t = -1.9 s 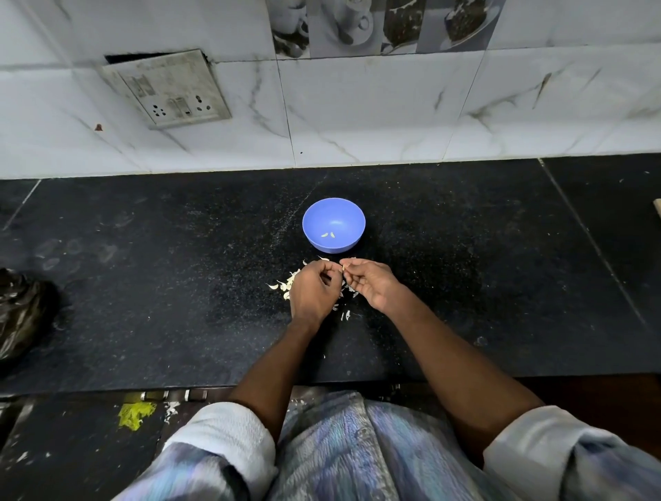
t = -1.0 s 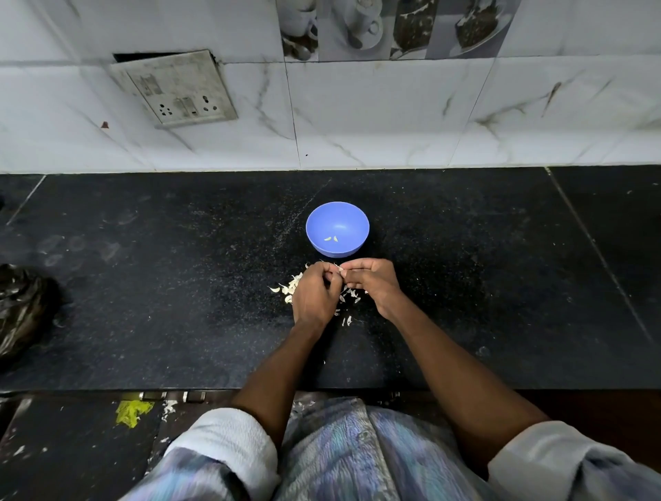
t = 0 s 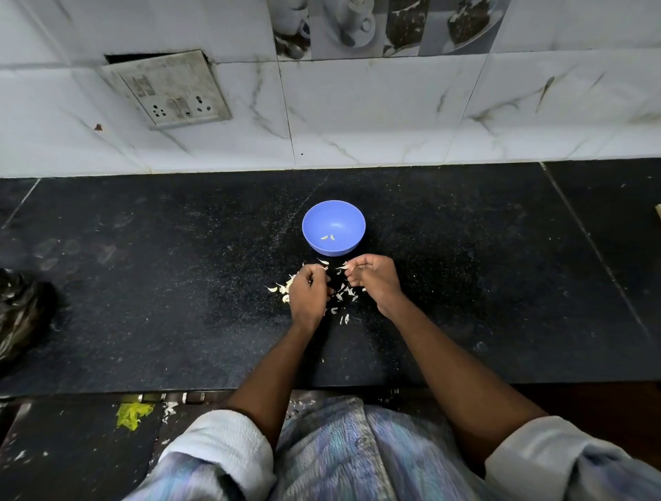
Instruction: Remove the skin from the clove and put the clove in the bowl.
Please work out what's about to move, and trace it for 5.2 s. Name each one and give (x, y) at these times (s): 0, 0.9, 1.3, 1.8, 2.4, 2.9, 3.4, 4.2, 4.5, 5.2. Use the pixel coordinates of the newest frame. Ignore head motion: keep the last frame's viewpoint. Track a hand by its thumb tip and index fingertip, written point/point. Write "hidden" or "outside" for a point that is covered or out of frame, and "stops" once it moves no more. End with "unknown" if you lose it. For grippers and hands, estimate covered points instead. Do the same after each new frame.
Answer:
small garlic clove: (344, 268) (341, 276) (343, 276) (343, 268) (340, 271) (347, 247) (322, 247) stops
plump garlic clove: hidden hidden hidden hidden hidden hidden hidden (301, 280) (329, 272) (344, 271)
left hand: (320, 269)/(329, 277) (336, 281)/(339, 279) (335, 280)/(338, 284) (337, 275)/(339, 271) (333, 275)/(334, 271) (341, 277)/(348, 273) (303, 281)/(317, 268) (301, 287)/(304, 278) (325, 279)/(327, 274) (337, 271)/(340, 270)
right hand: (356, 275)/(348, 272) (346, 273)/(344, 275) (344, 273)/(342, 276) (346, 272)/(343, 271) (344, 277)/(341, 276) (349, 252)/(348, 247) (334, 269)/(330, 270) (308, 284)/(303, 277) (330, 273)/(327, 275) (343, 270)/(339, 271)

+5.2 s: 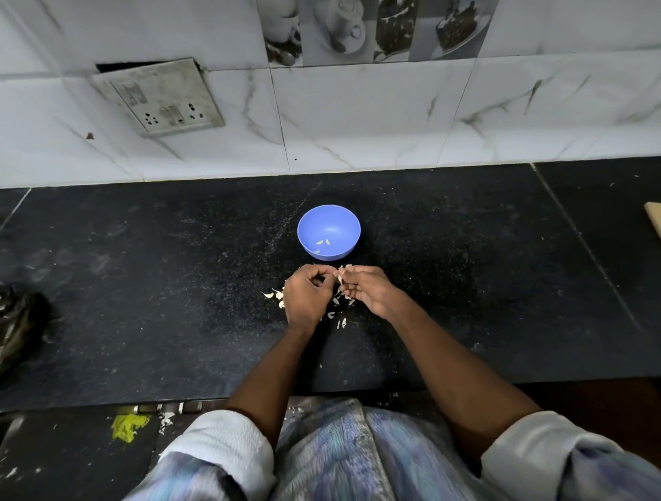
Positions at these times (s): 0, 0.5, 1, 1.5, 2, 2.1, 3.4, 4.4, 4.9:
left hand: (333, 276)/(336, 274) (330, 275)/(335, 274) (326, 278)/(330, 274) (330, 276)/(330, 276) (333, 278)/(335, 275) (335, 280)/(337, 277) (334, 285)/(337, 284) (325, 288)/(332, 287) (333, 282)/(335, 279)

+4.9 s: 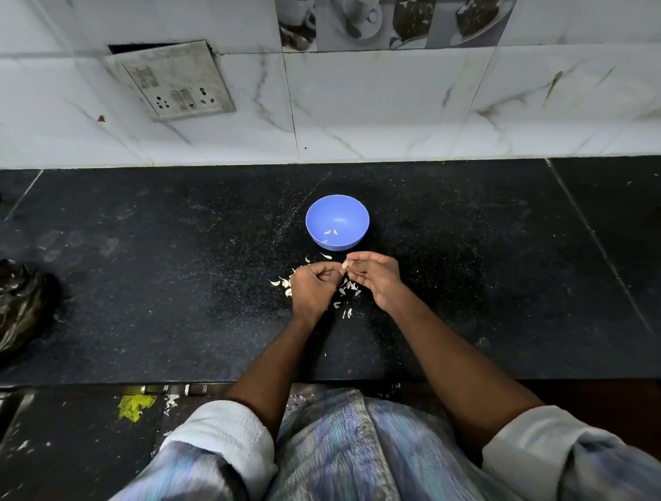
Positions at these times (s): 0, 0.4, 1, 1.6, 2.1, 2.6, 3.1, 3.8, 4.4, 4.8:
left hand: (341, 271)/(343, 269) (336, 271)/(343, 270) (336, 273)/(345, 274) (337, 277)/(341, 278) (341, 280)/(337, 282) (331, 276)/(330, 277) (319, 270)/(323, 276) (343, 274)/(344, 271) (338, 274)/(343, 273) (336, 273)/(340, 274)
right hand: (347, 266)/(347, 259) (346, 267)/(347, 262) (346, 268)/(346, 263) (344, 270)/(344, 266) (342, 272)/(345, 262) (343, 281)/(341, 271) (349, 275)/(345, 265) stops

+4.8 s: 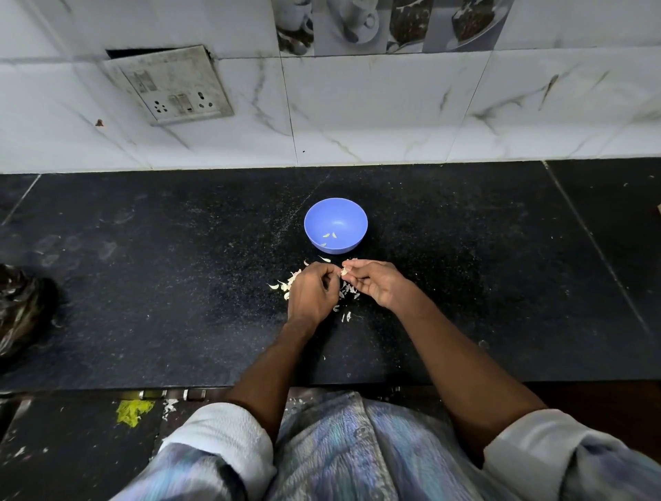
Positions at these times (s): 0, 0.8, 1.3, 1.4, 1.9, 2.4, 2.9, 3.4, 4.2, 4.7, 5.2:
plump garlic clove: (344, 272) (345, 272) (344, 272) (344, 272) (344, 269) (345, 270) (342, 272) (341, 270) (341, 272) (338, 258) (339, 257)
left hand: (335, 276)/(339, 277) (337, 276)/(333, 280) (340, 277)/(340, 278) (340, 276)/(340, 278) (340, 274)/(343, 276) (339, 272)/(342, 278) (335, 270)/(336, 269) (339, 272)/(338, 270) (330, 274)/(334, 274) (334, 265)/(339, 260) (331, 259)/(341, 264)
right hand: (347, 273)/(344, 266) (349, 275)/(342, 263) (348, 275)/(342, 267) (347, 275)/(342, 268) (345, 273)/(346, 264) (347, 275)/(346, 266) (344, 276)/(343, 268) (348, 277)/(342, 270) (346, 278)/(339, 276) (341, 265)/(339, 261) (341, 260)/(334, 258)

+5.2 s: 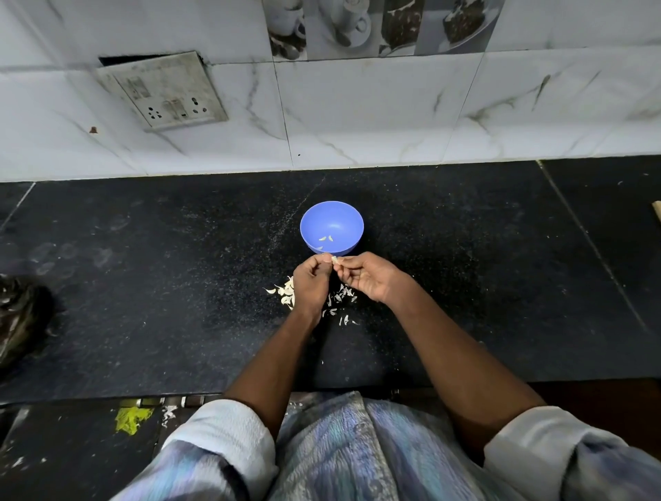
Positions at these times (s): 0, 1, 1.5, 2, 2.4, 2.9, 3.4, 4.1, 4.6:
plump garlic clove: (336, 260) (338, 271) (338, 273) (338, 276) (338, 273) stops
left hand: (328, 262)/(337, 267) (333, 272)/(335, 272) (332, 274)/(335, 273) (330, 278)/(334, 279) (331, 272)/(329, 280) (332, 279)/(331, 285) (336, 276)/(336, 279) (336, 277)/(339, 279) (333, 274)/(337, 274)
right hand: (337, 263)/(331, 262) (342, 277)/(338, 275) (342, 282)/(337, 279) (340, 283)/(337, 282) (341, 279)/(338, 277) (341, 286)/(342, 277) (342, 285)/(345, 277) stops

